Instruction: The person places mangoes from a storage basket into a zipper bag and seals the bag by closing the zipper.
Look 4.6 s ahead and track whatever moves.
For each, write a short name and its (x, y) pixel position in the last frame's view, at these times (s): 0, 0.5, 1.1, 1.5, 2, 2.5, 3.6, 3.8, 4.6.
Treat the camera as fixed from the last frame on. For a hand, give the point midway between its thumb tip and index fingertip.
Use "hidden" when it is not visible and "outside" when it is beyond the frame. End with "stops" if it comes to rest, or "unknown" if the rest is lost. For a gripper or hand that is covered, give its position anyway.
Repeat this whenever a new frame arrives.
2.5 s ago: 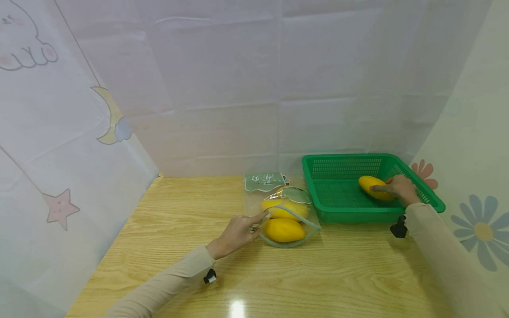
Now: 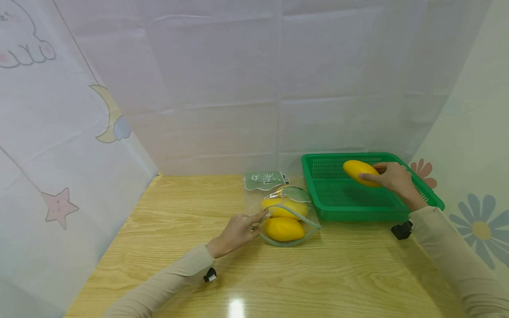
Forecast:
yellow mango: (362, 173) (358, 173) (352, 173) (347, 175) (339, 180) (332, 187) (318, 203) (314, 207) (302, 224)
right hand: (373, 172) (369, 172) (363, 173) (360, 175) (352, 180) (345, 187) (329, 203) (326, 207) (312, 225)

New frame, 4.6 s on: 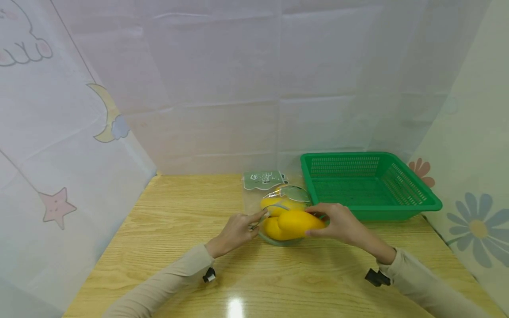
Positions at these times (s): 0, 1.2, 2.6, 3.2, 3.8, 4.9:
yellow mango: (301, 223) (289, 241) (284, 235) (282, 232) (280, 230) (279, 228)
yellow mango: (281, 229) (282, 225) (283, 218) (282, 214) (282, 212) (280, 210)
yellow mango: (282, 207) (282, 207) (282, 202) (282, 199) (280, 197) (279, 194)
right hand: (311, 224) (297, 242) (295, 236) (293, 234) (291, 234) (288, 230)

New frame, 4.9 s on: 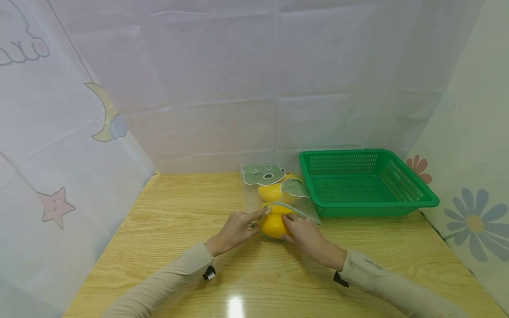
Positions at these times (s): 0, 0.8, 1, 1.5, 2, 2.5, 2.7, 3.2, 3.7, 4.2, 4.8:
yellow mango: (278, 225) (277, 225) (277, 225) (279, 226) (279, 226) (279, 224) (278, 220) (273, 208) (274, 202) (273, 198) (272, 198)
clear zipper bag: (277, 202) (277, 201) (277, 202) (277, 202) (277, 202) (278, 201) (277, 199) (277, 193) (277, 190) stops
yellow mango: (279, 208) (277, 206) (277, 206) (277, 207) (277, 207) (277, 206) (276, 203) (275, 195) hidden hidden hidden
left hand: (269, 219) (269, 220) (270, 222) (267, 226) (262, 224) (260, 223) (258, 217) (253, 207) (251, 205) (245, 202) (245, 201)
right hand: (287, 228) (287, 228) (288, 228) (301, 232) (321, 231) (320, 227) (319, 223) (320, 209) (321, 201) (320, 194) (319, 192)

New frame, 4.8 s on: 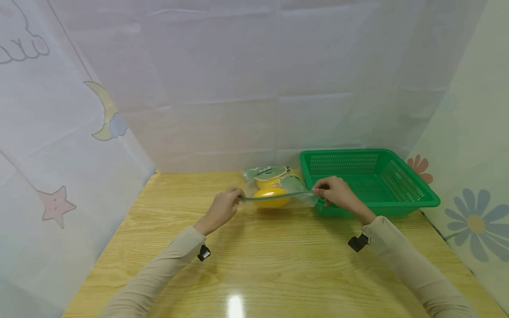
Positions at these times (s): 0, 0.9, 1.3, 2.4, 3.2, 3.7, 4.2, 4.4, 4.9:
right hand: (319, 192) (321, 191) (323, 192) (302, 190) (269, 194) (253, 194) (249, 194) stops

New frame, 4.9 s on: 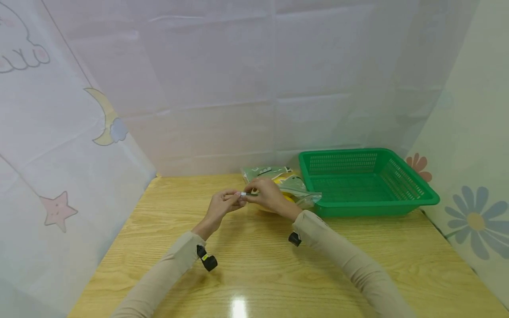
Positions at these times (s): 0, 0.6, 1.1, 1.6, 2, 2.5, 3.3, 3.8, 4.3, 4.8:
right hand: (248, 197) (247, 198) (249, 196) (249, 198) (249, 198) (251, 198) (252, 196) (251, 197) (254, 196) (258, 195)

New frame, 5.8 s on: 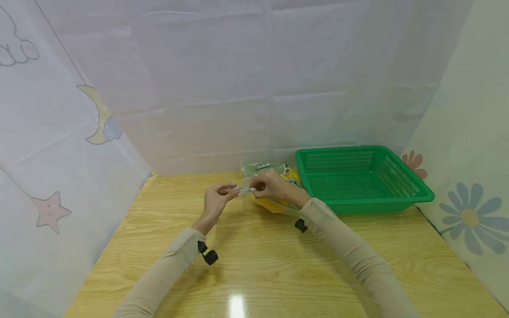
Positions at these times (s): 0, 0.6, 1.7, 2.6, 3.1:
yellow mango: (272, 203) (270, 201) (257, 201) stops
clear zipper bag: (274, 187) (272, 187) (260, 188) stops
left hand: (242, 187) (235, 184) (226, 181) stops
right hand: (257, 191) (258, 187) (275, 183) (280, 185) (286, 187)

